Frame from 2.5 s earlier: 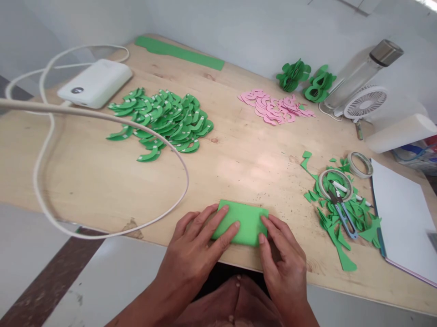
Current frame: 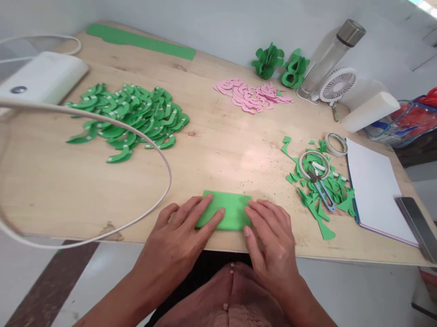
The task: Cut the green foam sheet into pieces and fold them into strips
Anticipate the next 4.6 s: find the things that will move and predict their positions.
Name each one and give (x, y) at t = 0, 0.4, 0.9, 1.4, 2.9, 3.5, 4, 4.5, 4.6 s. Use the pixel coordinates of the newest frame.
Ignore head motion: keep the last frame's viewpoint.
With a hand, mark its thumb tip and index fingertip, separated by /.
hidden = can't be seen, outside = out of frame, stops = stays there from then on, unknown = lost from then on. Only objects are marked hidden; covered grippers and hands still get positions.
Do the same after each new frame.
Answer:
left hand: (206, 228)/(223, 214) (206, 228)/(222, 214) (206, 229)/(223, 214) (222, 252)/(231, 230) (188, 232)/(188, 213) (203, 254)/(219, 237) (214, 265)/(221, 240) (197, 266)/(199, 240) (197, 264)/(200, 241)
right hand: (251, 230)/(241, 211) (241, 226)/(237, 209) (226, 236)/(228, 208) stops

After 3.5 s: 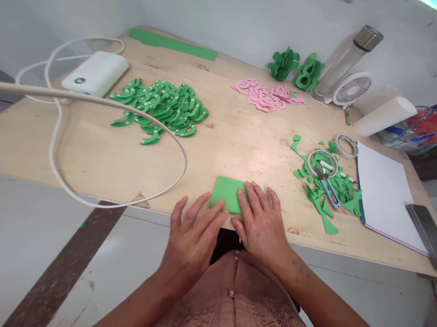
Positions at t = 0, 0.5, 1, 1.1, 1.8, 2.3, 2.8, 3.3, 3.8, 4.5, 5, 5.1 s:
green rectangular sheet: (231, 196) (231, 196) (231, 196) (230, 196) (233, 196) (236, 197) (237, 196) (236, 196) (238, 198) (236, 204) (233, 208) (232, 212)
left hand: (214, 227)/(229, 214) (222, 240)/(230, 219) (208, 237)/(212, 213) (208, 235)/(213, 213) (218, 232)/(226, 220) (216, 209)/(229, 200) (214, 204)/(230, 196) (214, 205)/(230, 197) (215, 206)/(230, 198) (214, 230)/(231, 230) (208, 227)/(222, 220) (205, 228)/(219, 226)
right hand: (234, 218)/(238, 193) (234, 217)/(238, 193) (234, 217)/(238, 193) (234, 218)/(238, 193) (237, 222)/(237, 198) (232, 232)/(230, 213) (224, 231)/(221, 212) (236, 232)/(231, 217) (259, 241)/(254, 223) (259, 239)/(254, 219) (242, 232)/(245, 208) (243, 233)/(245, 208)

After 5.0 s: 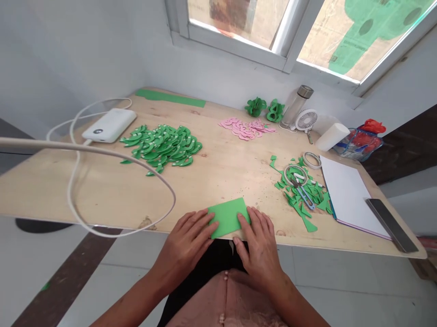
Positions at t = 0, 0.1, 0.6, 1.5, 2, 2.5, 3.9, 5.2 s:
green rectangular sheet: (228, 218) (228, 221) (234, 227) (244, 244) (251, 226) (250, 223) (243, 212) (248, 202)
wavy green cutout with white dots: hidden hidden hidden hidden hidden hidden (179, 185) (248, 199)
left hand: (209, 236)/(220, 228) (206, 238)/(218, 233) (223, 246)/(232, 236) (228, 247)/(236, 246) (175, 182)/(174, 172) (154, 172)/(155, 174) (178, 181)/(175, 178) (237, 215)/(236, 201)
right hand: (237, 238)/(238, 217) (238, 239)/(238, 217) (246, 245)/(231, 235) (254, 247)/(249, 242) (260, 217)/(256, 212) (258, 214)/(255, 212) (250, 200)/(247, 199) (253, 194)/(253, 191)

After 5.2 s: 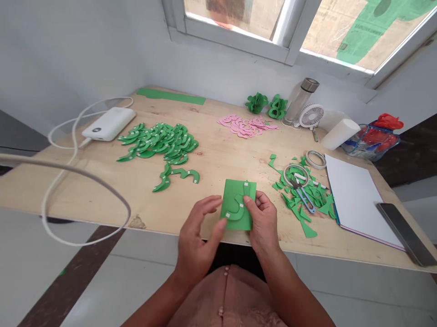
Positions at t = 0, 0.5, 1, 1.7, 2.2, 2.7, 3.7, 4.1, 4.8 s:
green rectangular sheet: (238, 204) (240, 204) (242, 203) (243, 204) (244, 204) (245, 203) (242, 204) (245, 200) (248, 201)
wavy green cutout with white dots: (239, 202) (240, 202) (240, 202) (239, 204) (239, 204) (239, 204) (236, 204) (216, 189) (194, 159)
left hand: (224, 219)/(224, 203) (236, 214)/(230, 214) (237, 216)/(232, 213) (236, 215)/(230, 214) (237, 218)/(232, 216) (234, 221)/(232, 214) (232, 221)/(230, 218) (213, 205)/(212, 202) (189, 167)/(190, 166)
right hand: (244, 196)/(246, 193) (245, 196)/(248, 192) (252, 193)/(252, 193) (246, 195)/(245, 192) (246, 195)/(244, 194) (246, 194)/(246, 192) (248, 193)/(243, 194) (258, 191)/(251, 190) (259, 193)/(253, 195)

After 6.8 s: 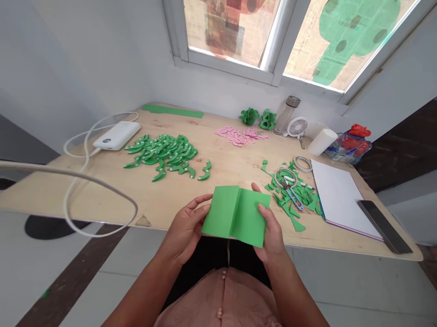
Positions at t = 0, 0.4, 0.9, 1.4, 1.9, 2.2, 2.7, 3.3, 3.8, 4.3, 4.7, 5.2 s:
green rectangular sheet: (236, 214) (234, 219) (231, 206) (230, 208) (235, 213) (237, 214) (236, 215) (230, 212) stops
blue-handled thread snips: (292, 195) (292, 195) (292, 195) (292, 195) (292, 195) (292, 195) (292, 195) (292, 195) (292, 195) (290, 195) (287, 193) (310, 177)
left hand: (216, 206)/(213, 197) (216, 213)/(231, 204) (200, 201)/(201, 184) (202, 200)/(190, 179) (206, 208)/(203, 195) (210, 217)/(220, 206) (215, 235)/(219, 213) (227, 239)/(235, 217) (229, 238)/(240, 219) (250, 246)/(256, 223) (250, 246)/(253, 224) unknown
right hand: (260, 204)/(255, 187) (252, 205)/(250, 190) (266, 201)/(260, 192) (265, 208)/(262, 209) (272, 212)/(270, 212) (275, 213)/(273, 213) (279, 212)/(278, 210) (270, 209)/(266, 208) (287, 207)/(289, 196) (294, 197)/(294, 195) (291, 193)/(291, 197) (305, 177)/(305, 182)

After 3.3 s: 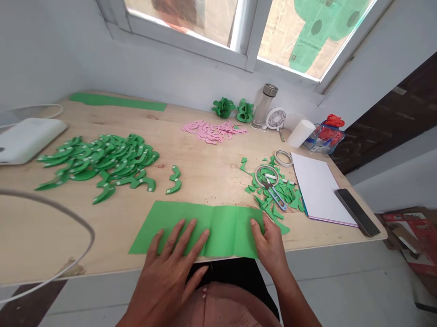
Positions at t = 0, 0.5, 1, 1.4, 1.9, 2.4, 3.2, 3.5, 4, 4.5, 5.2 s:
green rectangular sheet: (205, 230) (204, 229) (205, 230) (205, 230) (206, 229) (207, 227) (209, 232) (200, 231) (199, 226) (194, 225) (193, 225)
blue-handled thread snips: (274, 194) (274, 194) (274, 195) (270, 193) (294, 177) (298, 217) (278, 239) (259, 242) (265, 245) (260, 257) (258, 258)
left hand: (203, 263)/(211, 235) (206, 261)/(218, 236) (232, 267)/(236, 239) (232, 264)/(234, 238) unknown
right hand: (252, 220)/(248, 217) (271, 213)/(272, 199) (278, 197)/(278, 194) (274, 193)/(275, 197) (288, 177)/(289, 182) (305, 207)/(299, 211) (280, 233)/(274, 233) (262, 236)/(256, 241) (266, 239)/(259, 240) (258, 256)/(253, 256) (257, 259)/(253, 256)

